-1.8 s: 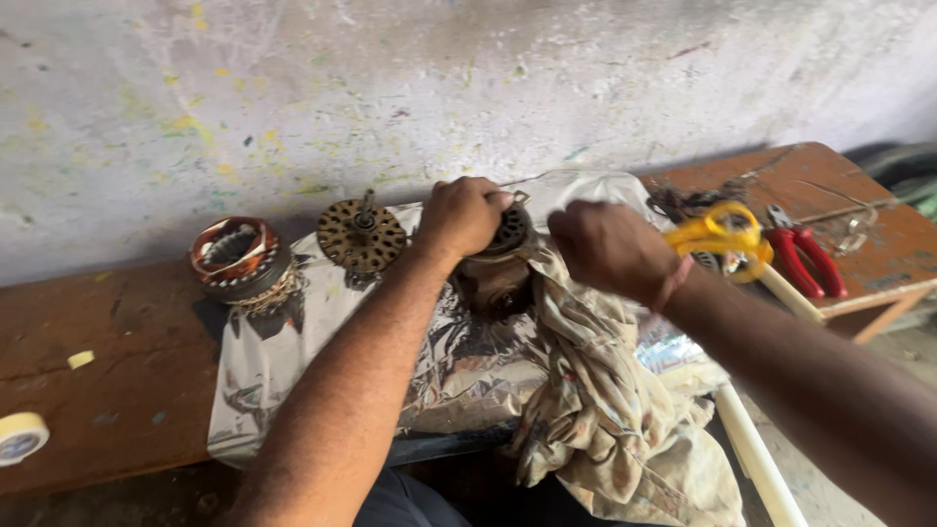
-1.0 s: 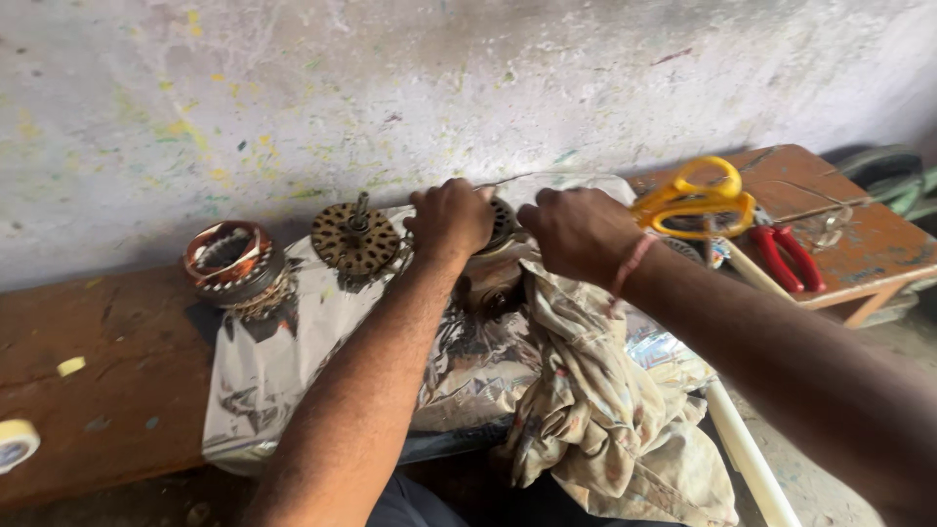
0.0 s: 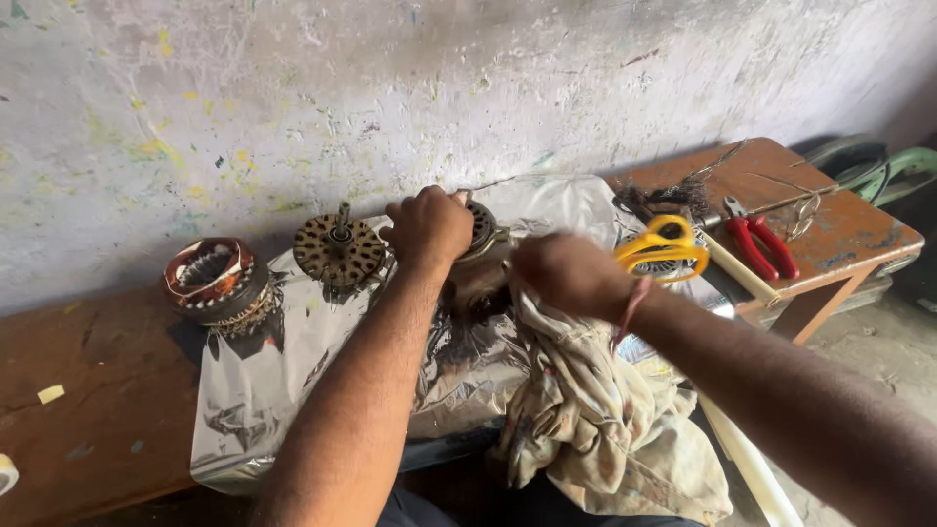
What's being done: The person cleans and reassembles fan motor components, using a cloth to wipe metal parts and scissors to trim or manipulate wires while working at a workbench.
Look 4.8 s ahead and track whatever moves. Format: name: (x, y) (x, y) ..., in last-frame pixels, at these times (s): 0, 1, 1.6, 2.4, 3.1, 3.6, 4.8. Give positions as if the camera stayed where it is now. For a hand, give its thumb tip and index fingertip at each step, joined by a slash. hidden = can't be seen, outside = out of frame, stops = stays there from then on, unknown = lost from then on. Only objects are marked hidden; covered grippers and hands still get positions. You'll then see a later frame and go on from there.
yellow-handled scissors: (644, 250) (698, 243) stops
stained beige cloth: (593, 403) (587, 379) (577, 371) (584, 370) (573, 368) (573, 372) (591, 350)
left hand: (464, 193)/(439, 200) (464, 193)/(439, 203) (467, 196)/(443, 203) (468, 206)/(450, 201) (472, 197)/(450, 197) (470, 202)/(448, 199) (484, 206)/(458, 183)
right hand: (519, 262)/(515, 262) (526, 248)/(532, 249) (501, 222)/(495, 216) (514, 235)/(512, 231) (503, 213)/(500, 209) (485, 193)/(478, 183) (670, 201)/(678, 187)

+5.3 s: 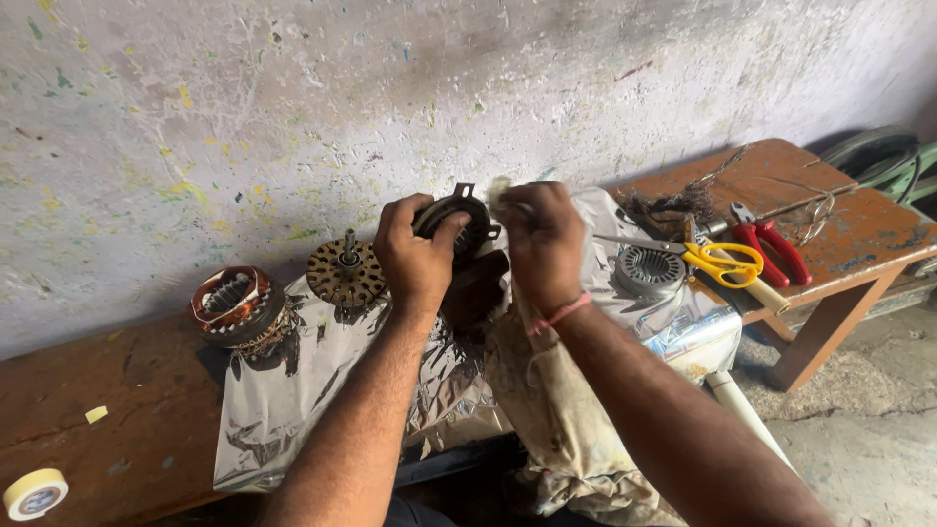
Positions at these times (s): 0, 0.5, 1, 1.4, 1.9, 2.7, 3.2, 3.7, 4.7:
stained beige cloth: (564, 410) (553, 407) (556, 404) (544, 397) (534, 399) (522, 381) (543, 373) (538, 391) (538, 390)
left hand: (463, 213)/(431, 200) (477, 244)/(459, 224) (466, 240)/(454, 237) (470, 238)/(454, 234) (464, 237)/(455, 232) (457, 236)/(449, 227) stops
right hand: (511, 205)/(509, 199) (502, 218)/(497, 210) (458, 257)/(444, 230) (469, 234)/(449, 216) (500, 213)/(487, 202) (484, 215)/(468, 199) (559, 190)/(550, 185) (457, 221)/(441, 202) (464, 214)/(450, 205)

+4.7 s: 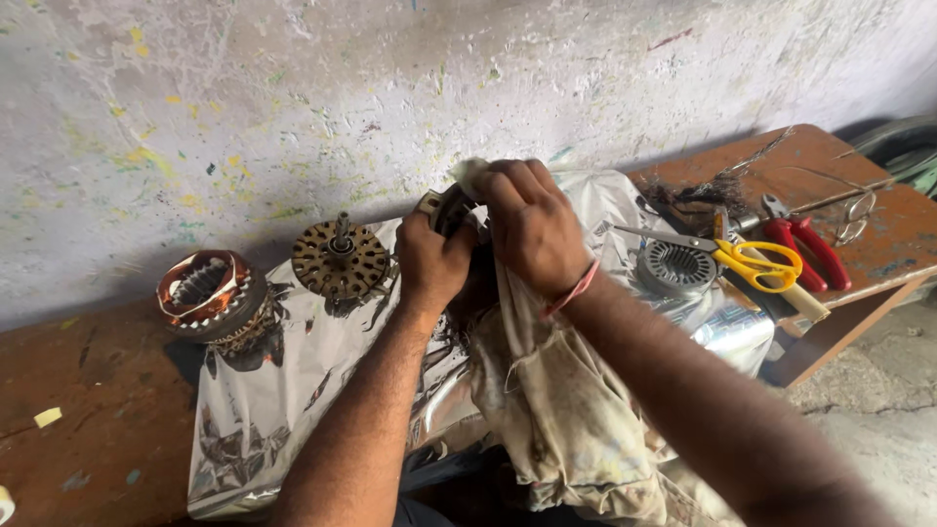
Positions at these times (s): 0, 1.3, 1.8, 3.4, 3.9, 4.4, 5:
stained beige cloth: (564, 403) (570, 399) (572, 393) (562, 419) (585, 394) (588, 432) (579, 427)
stator in brass-colored housing with tabs: (461, 212) (473, 211) (475, 215) (492, 221) (488, 225) (465, 232) (479, 212)
left hand: (467, 224)/(459, 214) (465, 217)/(464, 220) (473, 216)/(468, 205) (504, 235)/(480, 216) (505, 237)/(487, 218) (498, 239)/(483, 220) (473, 222)/(467, 217)
right hand: (483, 199)/(468, 188) (553, 219)/(545, 215) (585, 231)/(574, 220) (527, 283)/(523, 272) (639, 254)/(650, 247) (540, 227)/(535, 214) (508, 205)/(500, 192)

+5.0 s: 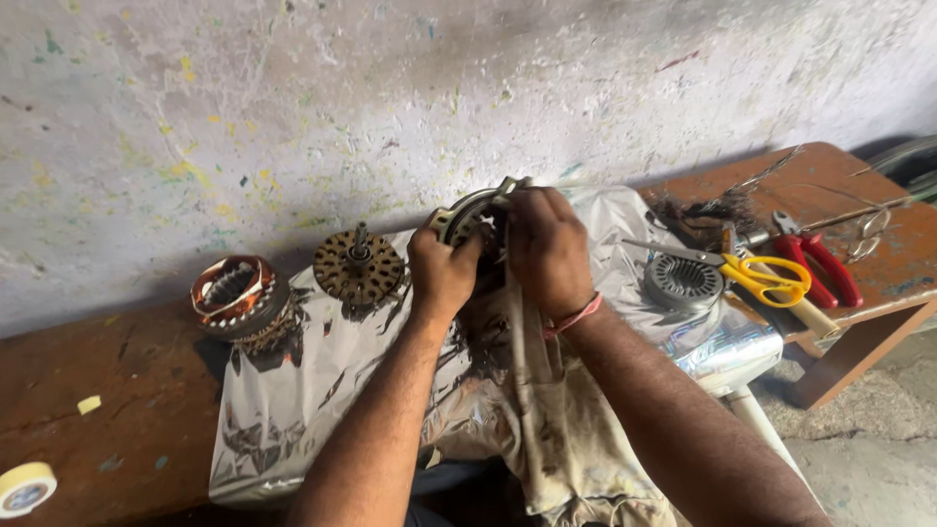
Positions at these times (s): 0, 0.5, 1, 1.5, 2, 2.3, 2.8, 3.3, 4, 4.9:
stained beige cloth: (568, 425) (568, 420) (555, 431) (551, 413) (544, 413) (544, 414) (548, 423) (560, 416) (552, 419) (550, 423)
stator in brass-colored housing with tabs: (482, 221) (462, 231) (478, 224) (450, 232) (474, 226) (475, 226) (443, 233) (476, 224) (465, 236) (486, 233)
left hand: (477, 230)/(471, 226) (478, 229)/(473, 230) (479, 227)/(469, 225) (473, 228)/(466, 230) (476, 227)/(470, 231) (475, 234)/(467, 227) (469, 236)/(463, 230) (479, 224)/(471, 226) (503, 227)/(465, 205) (492, 246)/(476, 230)
right hand: (506, 215)/(497, 202) (493, 213)/(478, 205) (520, 221)/(516, 211) (479, 220)/(462, 207) (517, 221)/(514, 212) (507, 210)/(499, 203) (452, 259)/(435, 231) (523, 240)/(520, 235) (556, 265)/(548, 252) (539, 279)/(543, 273)

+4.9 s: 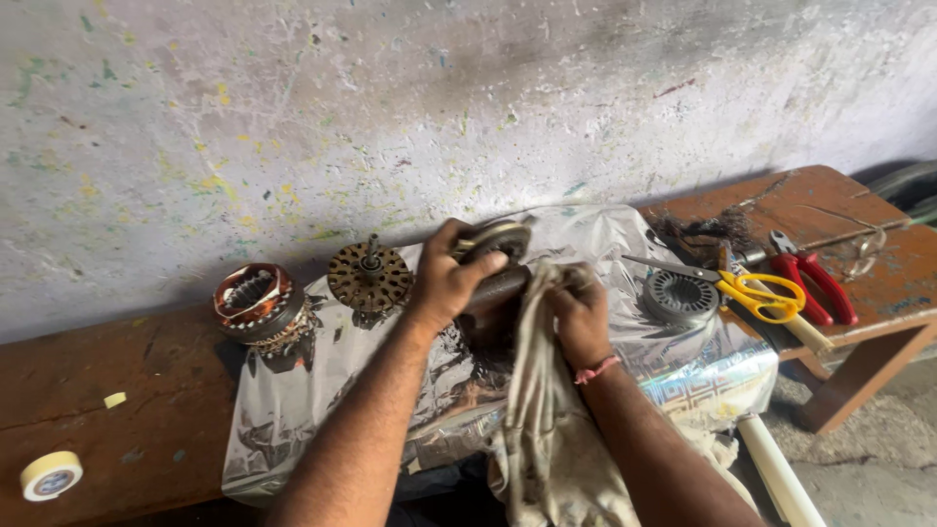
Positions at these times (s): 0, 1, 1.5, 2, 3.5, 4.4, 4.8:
stained beige cloth: (553, 432) (594, 423) (576, 431) (587, 429) (574, 438) (573, 430) (568, 410)
stator in brass-colored housing with tabs: (493, 244) (464, 236) (487, 229) (462, 238) (490, 236) (490, 237) (476, 229)
left hand: (499, 257)/(485, 242) (488, 245)/(478, 238) stops
right hand: (546, 290)/(550, 285) (483, 262)/(470, 224) (537, 242)/(528, 224) (487, 242)/(471, 224) (529, 252)/(525, 241) (532, 240)/(527, 232) (500, 227)/(482, 216)

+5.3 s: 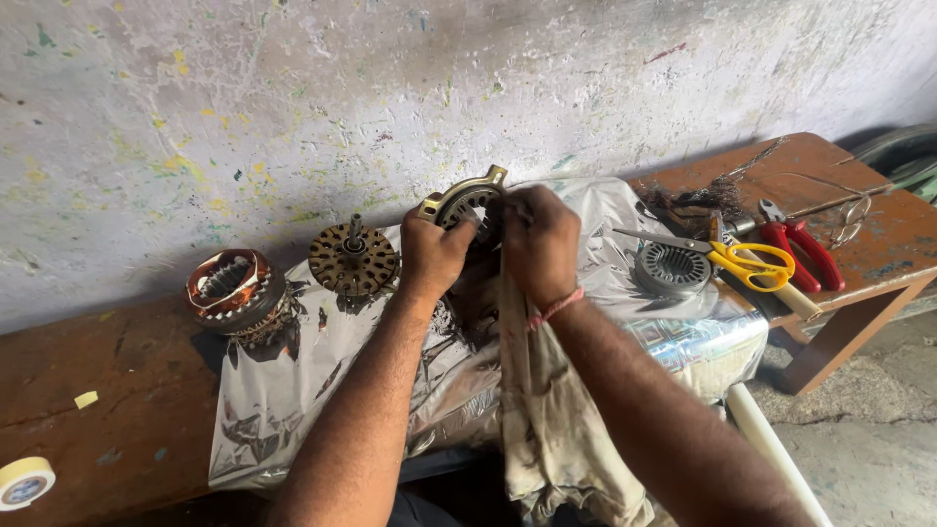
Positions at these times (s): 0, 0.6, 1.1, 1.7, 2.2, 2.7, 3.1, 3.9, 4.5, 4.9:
stained beige cloth: (564, 417) (559, 411) (551, 389) (595, 437) (718, 459) (824, 454) (867, 468) stops
stator in brass-colored housing with tabs: (471, 212) (475, 215) (458, 206) (454, 214) (442, 217) (441, 211) (438, 206) (350, 325) (360, 357) hidden
gray slotted stator core: (674, 268) (674, 268) (674, 268) (674, 268) (674, 268) (674, 268) (674, 268) (583, 211) (468, 239) (479, 230)
left hand: (470, 218)/(467, 220) (470, 221)/(466, 223) (466, 220)/(469, 208) (456, 212)/(455, 211) (441, 217)/(444, 210) (437, 201)/(440, 206) (436, 206)/(445, 206) (379, 354)/(362, 324) (399, 286)/(381, 262) (474, 226)/(443, 223)
right hand: (512, 205)/(510, 198) (521, 233)/(512, 223) (485, 201)/(476, 186) (624, 265)/(611, 257) (810, 398)/(803, 384) (807, 410)/(810, 388) (732, 371)/(735, 326) (598, 194)/(596, 166) (545, 255)/(559, 211) (586, 303)/(575, 275)

